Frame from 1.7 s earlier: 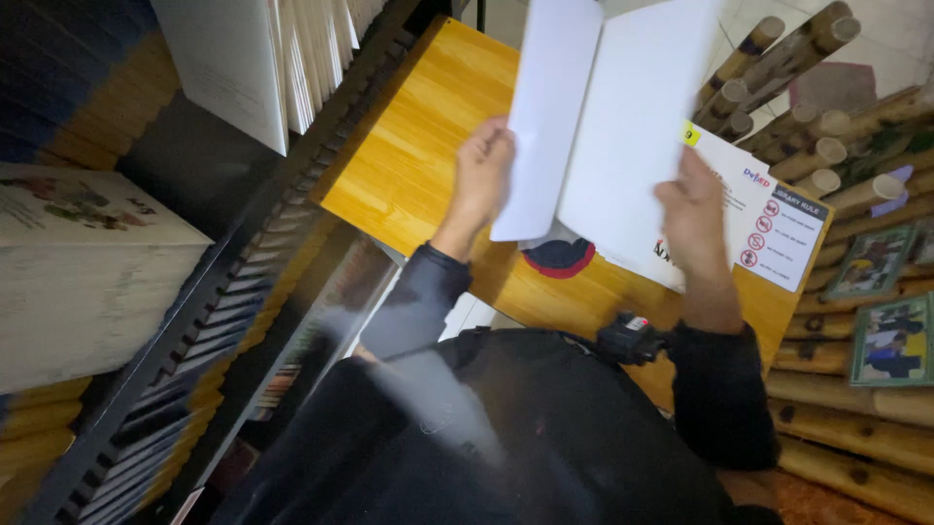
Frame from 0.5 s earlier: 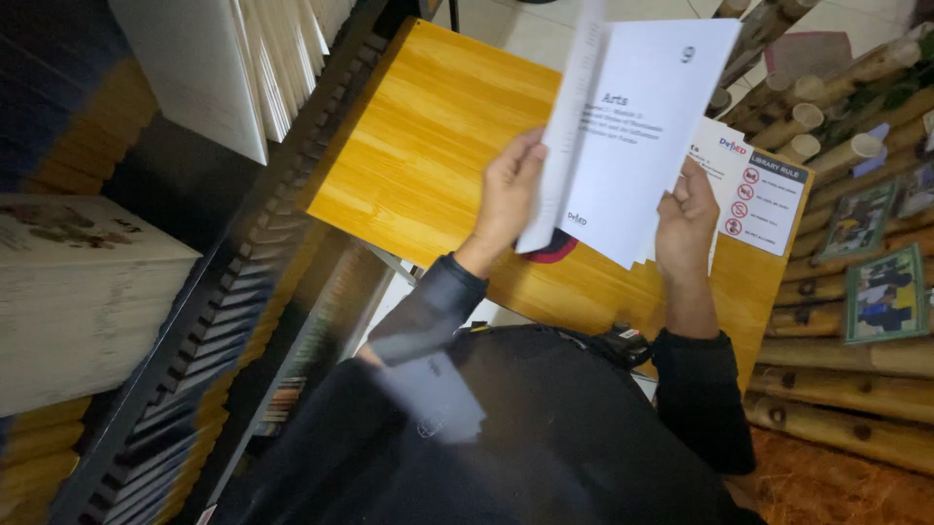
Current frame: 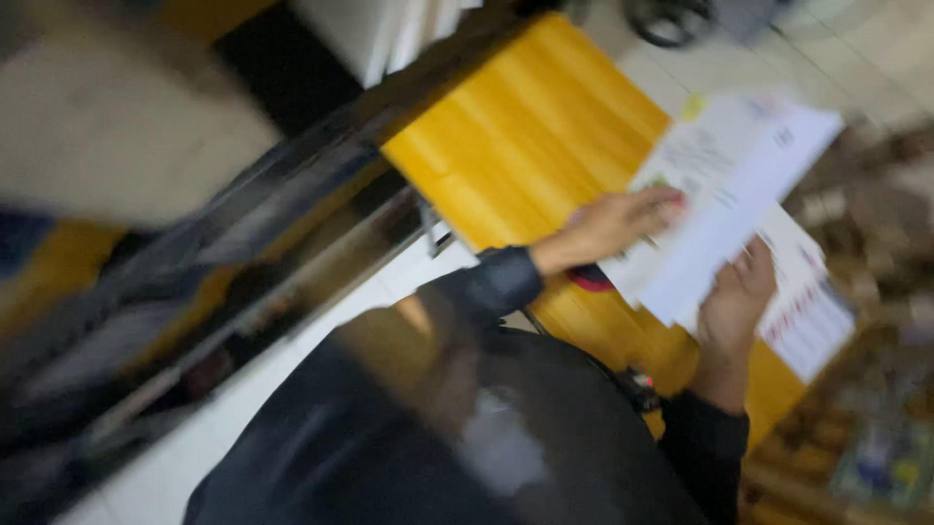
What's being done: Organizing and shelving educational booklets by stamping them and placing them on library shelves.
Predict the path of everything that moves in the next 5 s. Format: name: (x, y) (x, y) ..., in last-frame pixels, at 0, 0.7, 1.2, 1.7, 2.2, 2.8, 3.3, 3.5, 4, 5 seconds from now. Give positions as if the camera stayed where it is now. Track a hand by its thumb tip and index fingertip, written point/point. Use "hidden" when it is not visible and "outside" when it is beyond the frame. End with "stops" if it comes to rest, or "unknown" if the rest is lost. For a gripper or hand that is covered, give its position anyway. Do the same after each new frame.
white Arts 9 booklet: (715, 201) (378, 116) (135, 39) (135, 100) (205, 110) stops
white Arts 9 booklet: (788, 262) (788, 262) (788, 262) (788, 262) (788, 262) (788, 262) (788, 262) (788, 262) (748, 301) (795, 254)
red-edged gray cloth pad: (590, 277) (590, 277) (590, 277) (590, 277) (590, 277) (591, 279) (633, 304) (725, 323) (673, 302) (835, 278)
left hand: (661, 214)/(660, 183) (282, 198)/(269, 196) (69, 133)/(54, 135) (97, 147)/(70, 148) (178, 159)/(174, 174) (578, 228)/(570, 227) (688, 250)/(673, 252) (696, 284)/(675, 262) (663, 290)/(670, 265) (708, 312)/(725, 258)
right hand: (720, 263)/(741, 223) (408, 128)/(395, 98) outside (59, 81)/(38, 73) (175, 108)/(146, 82) (551, 251)/(565, 237) (662, 280)/(670, 263) (739, 317)/(774, 299) (661, 312)/(692, 289) (794, 275)/(858, 262)

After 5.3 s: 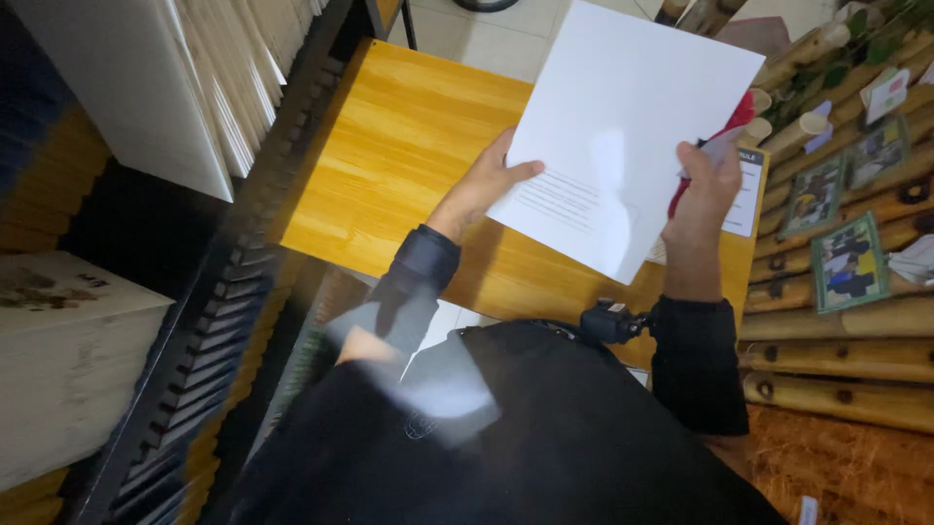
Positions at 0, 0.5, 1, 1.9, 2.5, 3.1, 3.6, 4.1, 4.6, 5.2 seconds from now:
white Arts 9 booklet: (628, 141) (638, 134) (601, 137) (482, 129) (517, 146) (524, 127) (552, 125) (624, 153) (533, 175) (86, 247)
red-edged gray cloth pad: (718, 146) (606, 141) (571, 155) (510, 242) stops
left hand: (542, 163)/(530, 127) (563, 183)/(568, 142) (530, 186)/(536, 143) (449, 190)/(443, 138) (500, 156)/(507, 144) (445, 135)/(458, 136) (373, 136)/(387, 136) (527, 168)/(528, 160) (455, 198)/(447, 182) (43, 422)/(37, 422)
right hand: (685, 146)/(710, 107) (579, 166)/(612, 123) (539, 185)/(565, 138) (461, 162)/(484, 105) (506, 176)/(519, 118) (558, 170)/(552, 130) (656, 181)/(659, 153) (657, 206)/(663, 173) (568, 206)/(557, 175) (69, 227)/(17, 208)

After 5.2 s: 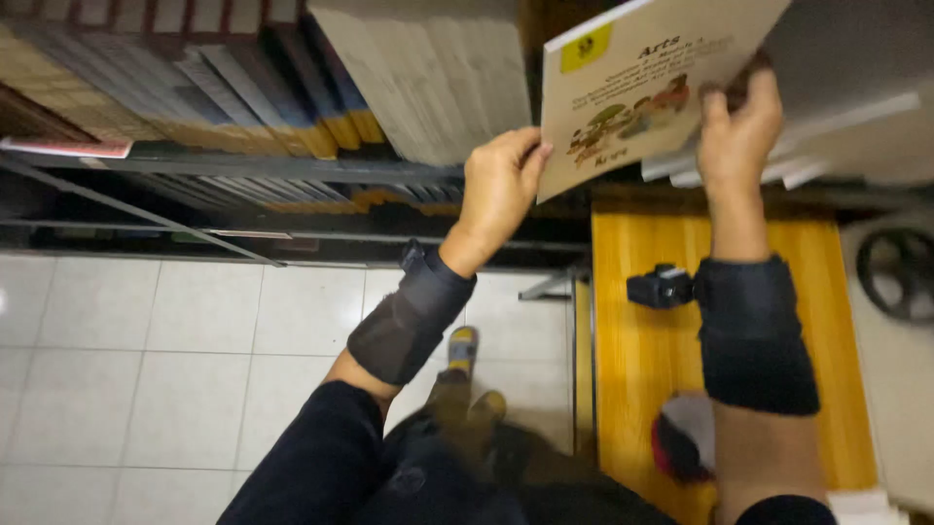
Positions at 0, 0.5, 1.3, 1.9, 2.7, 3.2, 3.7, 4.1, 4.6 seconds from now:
white Arts 9 booklet: (649, 88) (558, 17) (519, 55) stops
red-edged gray cloth pad: (686, 435) (686, 435) (684, 443) (683, 450) outside outside outside outside (860, 509)
left hand: (548, 149)/(545, 142) (508, 82)/(502, 65) (542, 137)/(523, 148) (721, 459)/(706, 447) outside/(718, 516) outside outside (797, 506)/(823, 445) (770, 442)/(810, 422)

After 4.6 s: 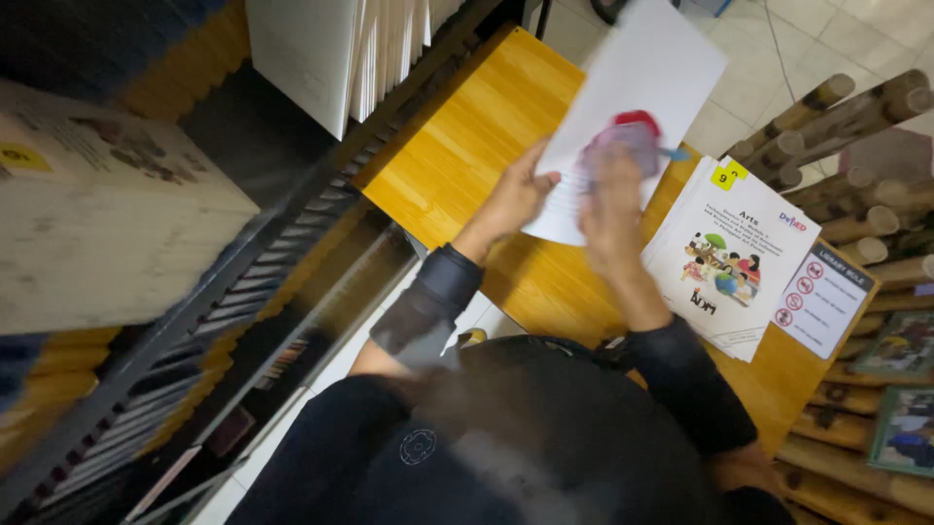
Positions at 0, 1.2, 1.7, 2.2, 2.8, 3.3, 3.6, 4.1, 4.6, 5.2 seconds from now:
white Arts 9 booklet: (628, 124) (550, 135) (545, 149) (564, 145) (598, 128) (626, 153) (478, 210) (90, 197) outside outside
red-edged gray cloth pad: (620, 150) (561, 251) stops
left hand: (559, 176)/(563, 135) (538, 154)/(552, 142) (534, 161)/(553, 160) (470, 149)/(485, 145) (416, 124)/(435, 128) (529, 173)/(537, 158) (438, 213)/(426, 196) (146, 280)/(138, 284) (13, 315)/outside (69, 292)/(70, 300)
right hand: (598, 189)/(615, 145) (553, 172)/(569, 120) (554, 193)/(564, 130) (636, 193)/(635, 156) (711, 201)/(723, 167) (646, 213)/(658, 170) (549, 225)/(538, 189) (254, 119)/(236, 93) (74, 214)/(12, 161) (106, 261)/(57, 245)

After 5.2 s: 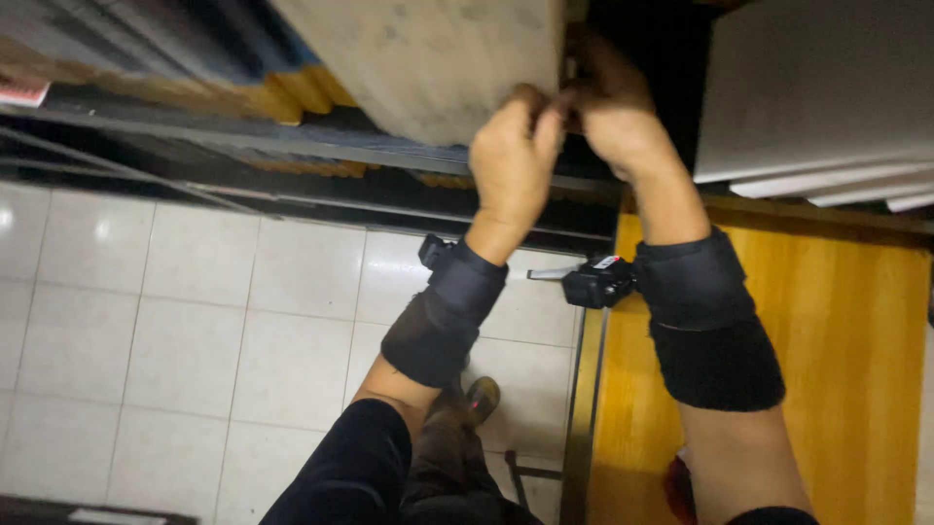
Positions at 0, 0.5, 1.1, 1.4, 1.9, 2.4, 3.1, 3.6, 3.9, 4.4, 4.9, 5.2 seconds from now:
white Arts 9 booklet: (565, 51) (525, 20) (606, 27) stops
red-edged gray cloth pad: (679, 489) (679, 489) (679, 489) (718, 465) outside outside outside outside outside outside outside (823, 516)
left hand: (558, 105)/(543, 105) (557, 62)/(541, 82) (759, 351)/(737, 343) outside/(774, 518) outside outside outside outside outside/(896, 512) outside (840, 524)/(885, 501) (831, 465)/(883, 434)
right hand: (570, 91)/(568, 35) (553, 92)/(550, 45) (726, 352)/(754, 326) (686, 463)/(723, 477) outside outside outside outside outside outside outside outside/(839, 516)

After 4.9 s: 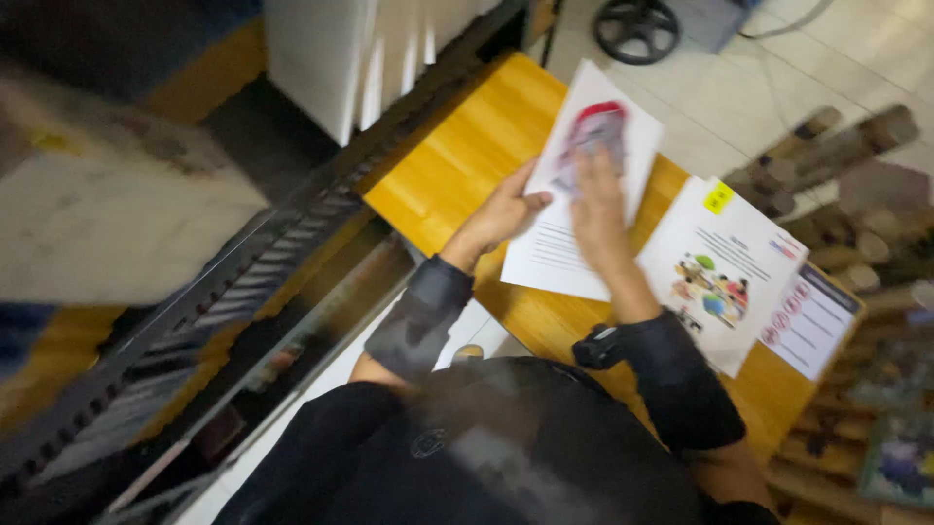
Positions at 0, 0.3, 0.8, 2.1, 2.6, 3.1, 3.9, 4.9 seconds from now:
white Arts 9 booklet: (579, 182) (535, 148) (564, 190) (615, 140) (726, 194) (606, 219) (195, 114) (163, 162)
red-edged gray cloth pad: (591, 143) (589, 192) (574, 267) stops
left hand: (548, 191)/(549, 153) (503, 175)/(497, 131) (546, 186)/(550, 138) (492, 133)/(506, 126) (622, 181)/(631, 169) (518, 235)/(515, 221) (116, 220)/(108, 223) (180, 228)/(176, 236)
right hand: (578, 204)/(581, 154) (588, 213)/(590, 181) (531, 217)/(572, 137) (707, 211)/(716, 165) (740, 265)/(757, 224) (656, 244)/(644, 227) (158, 168)/(124, 129) (451, 226)/(449, 194)

